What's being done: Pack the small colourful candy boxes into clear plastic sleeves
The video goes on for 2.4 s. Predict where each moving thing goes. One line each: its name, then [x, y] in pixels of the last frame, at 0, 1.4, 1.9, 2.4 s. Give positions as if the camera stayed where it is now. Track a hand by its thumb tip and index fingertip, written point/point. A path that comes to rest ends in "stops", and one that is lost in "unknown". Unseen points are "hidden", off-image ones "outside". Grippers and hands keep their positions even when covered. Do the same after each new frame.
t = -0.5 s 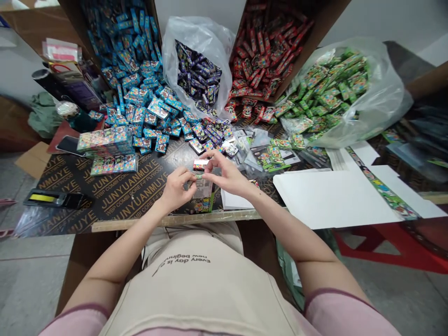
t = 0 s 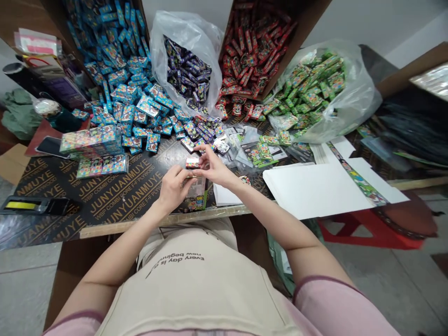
right hand: [195, 168]/[194, 150] [233, 181]/[234, 181] [235, 180]/[236, 182] [219, 161]/[224, 159]

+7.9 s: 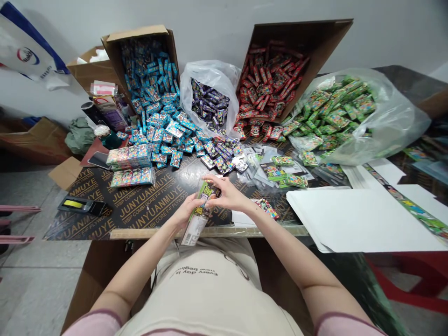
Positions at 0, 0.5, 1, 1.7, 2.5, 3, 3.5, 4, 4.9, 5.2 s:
clear sleeve with printed card: [199, 211] [195, 205] [199, 213] [204, 199] [211, 203] [213, 206] [215, 208] [209, 207] [172, 201] [169, 199]
blue candy box: hidden hidden hidden hidden hidden hidden hidden hidden [167, 179] [176, 190]
left hand: [205, 200]/[211, 195] [198, 193]/[210, 197] [204, 198]/[211, 195] [199, 187]/[191, 199] [205, 181]/[209, 183] [216, 198]/[217, 194] [215, 193]/[213, 194] [200, 200]/[208, 198] [167, 189]/[158, 181] [179, 183]/[170, 176]
right hand: [204, 204]/[202, 180] [208, 188]/[216, 171] [207, 194]/[211, 192] [207, 202]/[204, 189] [227, 182]/[215, 186] [223, 189]/[223, 188] [221, 191]/[221, 192] [215, 200]/[216, 195] [168, 185]/[166, 163] [189, 209]/[191, 197]

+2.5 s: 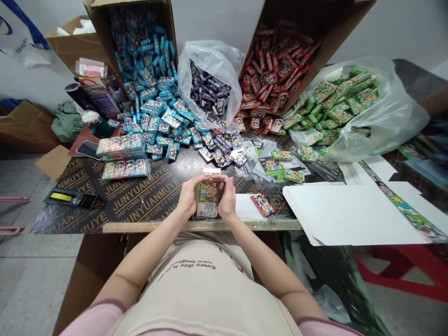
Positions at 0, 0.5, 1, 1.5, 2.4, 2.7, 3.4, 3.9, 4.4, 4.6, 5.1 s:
clear sleeve with printed card: [208, 198] [211, 201] [213, 203] [206, 202] [168, 195] [164, 193] [169, 198] [168, 204] [169, 203] [170, 204] [175, 193]
blue candy box: hidden hidden hidden hidden [162, 171] [171, 183] [201, 192] [200, 197] [200, 198] [199, 200] [200, 193]
left hand: [202, 175]/[207, 177] [214, 193]/[215, 189] [213, 188]/[211, 189] [197, 195]/[205, 193] [162, 182]/[152, 173] [174, 177]/[165, 168] [182, 207]/[188, 181] [185, 214]/[190, 191] [188, 210]/[192, 191] [189, 211]/[193, 191] [191, 205]/[192, 181]
right hand: [226, 177]/[212, 180] [222, 183]/[222, 183] [220, 186]/[219, 187] [213, 194]/[213, 190] [164, 179]/[161, 155] [185, 204]/[188, 191] [199, 202]/[200, 181] [198, 208]/[198, 185] [200, 210]/[198, 186] [200, 213]/[197, 189] [199, 209]/[201, 178]

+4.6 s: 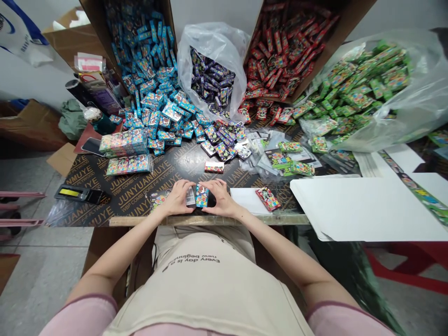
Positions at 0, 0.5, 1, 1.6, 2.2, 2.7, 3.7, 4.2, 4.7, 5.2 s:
clear sleeve with printed card: [173, 199] [177, 188] [185, 191] [183, 191] [184, 193] [183, 192] [185, 194] [183, 191] [178, 192] [175, 191]
purple candy box: hidden hidden [225, 151] [208, 179] [215, 187] [210, 189] [214, 191] hidden hidden hidden
red candy box: [214, 167] [214, 167] [214, 167] [214, 167] [214, 167] [214, 167] [214, 167] [214, 167] [204, 170] [206, 173]
left hand: [192, 206]/[196, 186] [194, 200]/[194, 176] [205, 202]/[202, 179] [211, 183]/[208, 189] [196, 204]/[196, 174] [193, 204]/[191, 173] [192, 207]/[188, 171] [194, 203]/[185, 168] [190, 199]/[188, 173] [187, 200]/[185, 175]
right hand: [203, 208]/[199, 183] [201, 203]/[203, 173] [224, 153]/[231, 149] [208, 189]/[209, 163] [216, 197]/[211, 174] [213, 200]/[214, 170] [219, 200]/[214, 166] [208, 199]/[207, 175] [214, 176]/[205, 163] [212, 177]/[206, 168]

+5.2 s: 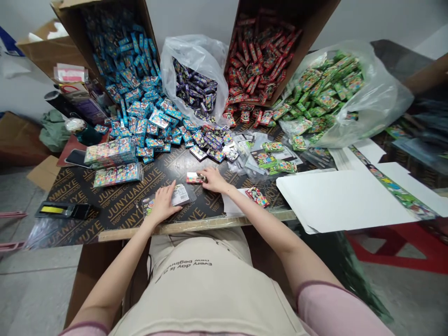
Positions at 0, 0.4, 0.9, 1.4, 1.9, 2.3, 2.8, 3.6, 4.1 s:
clear sleeve with printed card: [167, 199] [167, 198] [175, 196] [181, 192] [178, 197] [176, 195] [178, 194] [200, 197] [202, 197]
red candy box: [196, 177] [206, 177] [202, 192] hidden hidden hidden hidden hidden hidden
green candy box: [286, 166] [286, 166] [286, 166] [286, 166] [225, 184] [206, 185] [202, 187] hidden hidden
left hand: [180, 206]/[176, 181] [180, 205]/[175, 180] [187, 207]/[185, 175] [193, 200]/[186, 172] [211, 194]/[203, 176] [198, 200]/[187, 175] [189, 204]/[182, 173] [185, 175]/[194, 177] [196, 177]/[193, 177]
right hand: [202, 182]/[196, 173] [208, 188]/[205, 166] [203, 204]/[195, 181] [242, 168]/[255, 152] [226, 194]/[224, 167] [202, 196]/[204, 170] [201, 198]/[202, 169] [200, 168]/[205, 161] [209, 172]/[206, 172]

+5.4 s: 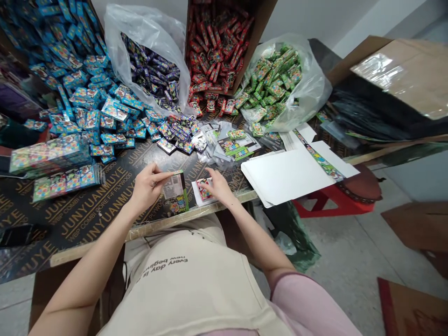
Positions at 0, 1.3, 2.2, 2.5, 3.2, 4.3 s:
clear sleeve with printed card: [175, 193] [176, 193] [174, 193] [172, 194] [158, 193] [164, 178]
left hand: [168, 176]/[175, 174] [169, 176]/[174, 173] [168, 177]/[166, 181] [165, 181]/[166, 181] [144, 181]/[140, 174] [152, 169]/[153, 161]
right hand: [205, 181]/[206, 168] [214, 179]/[212, 179] [184, 164]/[188, 164] [164, 173]/[170, 173] [217, 168]/[216, 168] [222, 182]/[216, 179]

